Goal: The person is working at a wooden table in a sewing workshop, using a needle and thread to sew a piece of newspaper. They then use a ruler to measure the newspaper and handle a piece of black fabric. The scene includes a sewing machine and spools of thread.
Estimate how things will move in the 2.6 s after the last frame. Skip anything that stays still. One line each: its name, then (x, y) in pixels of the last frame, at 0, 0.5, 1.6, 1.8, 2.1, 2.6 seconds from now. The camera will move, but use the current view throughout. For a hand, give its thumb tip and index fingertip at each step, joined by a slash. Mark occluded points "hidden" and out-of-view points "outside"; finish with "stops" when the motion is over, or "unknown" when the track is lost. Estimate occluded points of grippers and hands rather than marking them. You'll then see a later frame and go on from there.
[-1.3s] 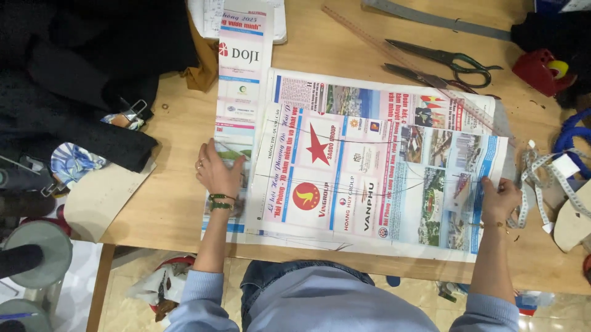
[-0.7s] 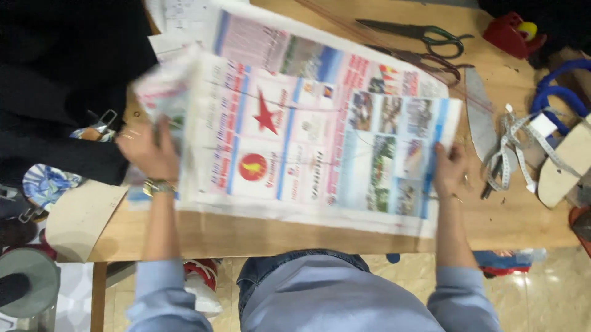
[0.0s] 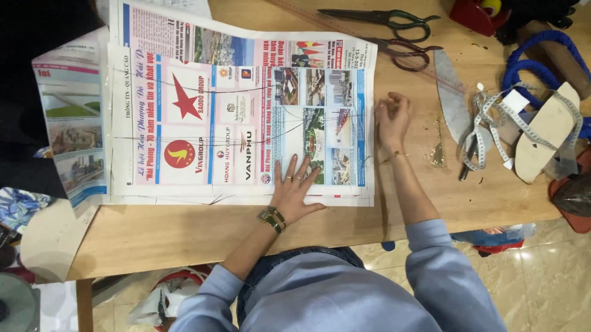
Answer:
newspaper pattern sheet with attached strip: (231, 124) (239, 118) (252, 123) stops
translucent orange ruler: (374, 48) (374, 48) (349, 22) (363, 15) outside outside
right hand: (381, 102)/(390, 93) (423, 39)/(426, 22) (374, 36)/(372, 26) (388, 20)/(390, 8) (402, 11)/outside (380, 44)/(379, 29)

